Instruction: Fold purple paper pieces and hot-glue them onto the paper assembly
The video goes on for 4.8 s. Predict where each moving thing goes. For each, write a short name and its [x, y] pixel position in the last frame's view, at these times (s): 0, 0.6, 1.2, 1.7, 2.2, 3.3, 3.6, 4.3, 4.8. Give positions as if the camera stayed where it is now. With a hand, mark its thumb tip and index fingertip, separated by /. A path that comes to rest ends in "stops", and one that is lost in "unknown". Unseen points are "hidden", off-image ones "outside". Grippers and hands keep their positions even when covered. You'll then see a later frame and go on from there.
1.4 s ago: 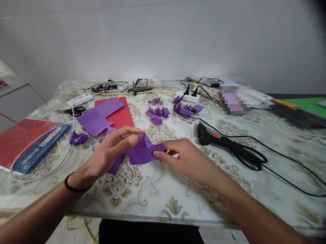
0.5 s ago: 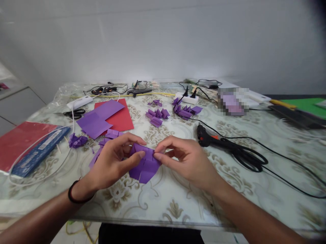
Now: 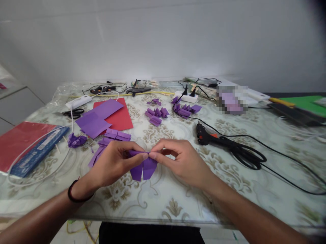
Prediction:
folded purple paper piece: [143, 165] [142, 153] [142, 154] [143, 154] [142, 155] [143, 154] [143, 152] [144, 159] [144, 159]
left hand: [149, 155]/[149, 159] [141, 143]/[141, 138] [139, 147]/[148, 147] [139, 146]/[150, 146] [145, 151]/[146, 147] [145, 144]/[151, 149] [146, 151]/[146, 149] [151, 158]/[148, 162] unknown
right hand: [150, 153]/[150, 158] [149, 164]/[139, 159] [148, 165]/[142, 164] [149, 164]/[149, 167] [148, 175]/[150, 179] [147, 155]/[149, 154] [149, 156]/[152, 142] [151, 152]/[153, 160] [147, 153]/[154, 161]

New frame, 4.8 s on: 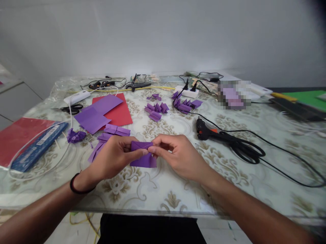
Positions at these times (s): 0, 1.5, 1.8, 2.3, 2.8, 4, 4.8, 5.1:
folded purple paper piece: [143, 154] [143, 149] [143, 148] [145, 156] [143, 162] [147, 167] stops
black hot glue gun: [210, 133] [210, 133] [210, 133] [210, 133] [210, 133] [195, 167] [169, 166] [168, 166]
right hand: [145, 148]/[153, 155] [143, 154]/[158, 162] [143, 154]/[157, 161] [146, 153]/[155, 167] [153, 160]/[158, 172] [187, 171]/[192, 174] [166, 172]/[179, 177] [163, 171]/[178, 177]

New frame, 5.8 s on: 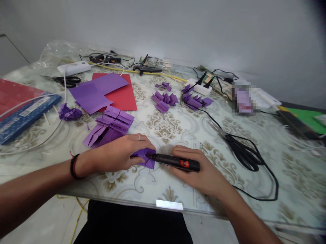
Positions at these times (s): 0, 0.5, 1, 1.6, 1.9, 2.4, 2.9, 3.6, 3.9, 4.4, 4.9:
black hot glue gun: [176, 162] [180, 162] [183, 160] [184, 159] [183, 160] [184, 158] [195, 146] [196, 143] stops
left hand: [144, 159]/[156, 155] [144, 158]/[157, 153] [145, 159]/[158, 152] [145, 160]/[156, 148] [144, 160]/[156, 145] [143, 159]/[150, 150] [143, 162]/[150, 156] [143, 161]/[147, 157] [143, 161]/[148, 156] [139, 158]/[150, 151] [139, 160]/[144, 153]
right hand: [168, 163]/[182, 172] [171, 163]/[182, 172] [175, 161]/[185, 171] [173, 160]/[183, 168] [173, 159]/[183, 167] [176, 158]/[184, 165] [196, 151]/[197, 140] [168, 163]/[147, 156] [168, 165]/[146, 156] [169, 162]/[149, 154] [151, 154]/[147, 148]

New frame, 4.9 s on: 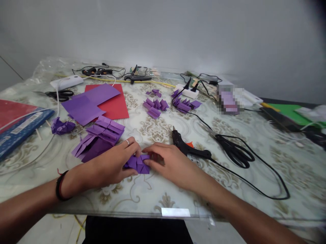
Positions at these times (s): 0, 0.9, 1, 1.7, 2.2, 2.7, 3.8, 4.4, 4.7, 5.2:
folded purple paper piece: [139, 163] [138, 164] [138, 164] [136, 153] [137, 151] [134, 149] [135, 157] stops
black hot glue gun: [186, 147] [186, 147] [186, 147] [186, 147] [186, 147] [184, 147] [187, 169] [180, 170] [181, 170] [183, 169]
left hand: [134, 169]/[138, 160] [144, 160]/[139, 167] [144, 160]/[139, 168] [141, 149]/[131, 162] [135, 145]/[108, 152] [138, 143]/[112, 155] [139, 150]/[137, 165] stops
right hand: [145, 161]/[142, 156] [143, 161]/[150, 168] [142, 161]/[150, 169] [146, 152]/[146, 161] [150, 159]/[143, 164] [188, 147]/[188, 142] [165, 170]/[172, 176] [162, 171]/[177, 178] stops

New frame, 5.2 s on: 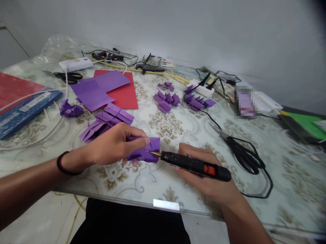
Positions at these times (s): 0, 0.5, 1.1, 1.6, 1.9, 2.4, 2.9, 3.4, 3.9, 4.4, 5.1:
folded purple paper piece: [145, 149] [143, 145] [144, 146] [144, 145] [143, 142] [142, 136] [148, 142] [152, 142] [153, 147] [150, 152] [149, 151]
black hot glue gun: [195, 166] [196, 167] [194, 165] [191, 166] [188, 166] [197, 138] [180, 133] stops
left hand: [151, 141]/[147, 158] [147, 137]/[141, 154] [150, 138]/[140, 153] [149, 136]/[135, 151] [147, 132]/[134, 148] [143, 123]/[138, 140] [148, 128]/[138, 147] [153, 136]/[145, 155] [157, 149]/[146, 162] [156, 151]/[148, 163] [157, 148]/[148, 159]
right hand: [173, 164]/[188, 174] [173, 165]/[190, 173] [173, 165]/[190, 173] [170, 167]/[187, 174] [166, 167]/[184, 174] [188, 142]/[191, 144] [159, 157]/[160, 147] [151, 150]/[162, 156] [152, 152]/[164, 158] [151, 152]/[163, 160] [158, 143]/[164, 159]

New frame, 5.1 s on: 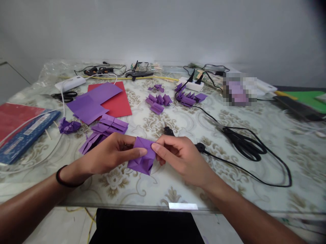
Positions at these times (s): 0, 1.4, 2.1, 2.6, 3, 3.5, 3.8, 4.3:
folded purple paper piece: [143, 155] [146, 150] [148, 143] [151, 141] [151, 140] [151, 138] [151, 138] [148, 149]
right hand: [148, 147]/[158, 160] [148, 146]/[160, 159] [147, 146]/[156, 151] [152, 145]/[153, 143] [153, 146]/[151, 144] [154, 144]/[153, 148] [152, 145]/[151, 147] [147, 151]/[151, 155]

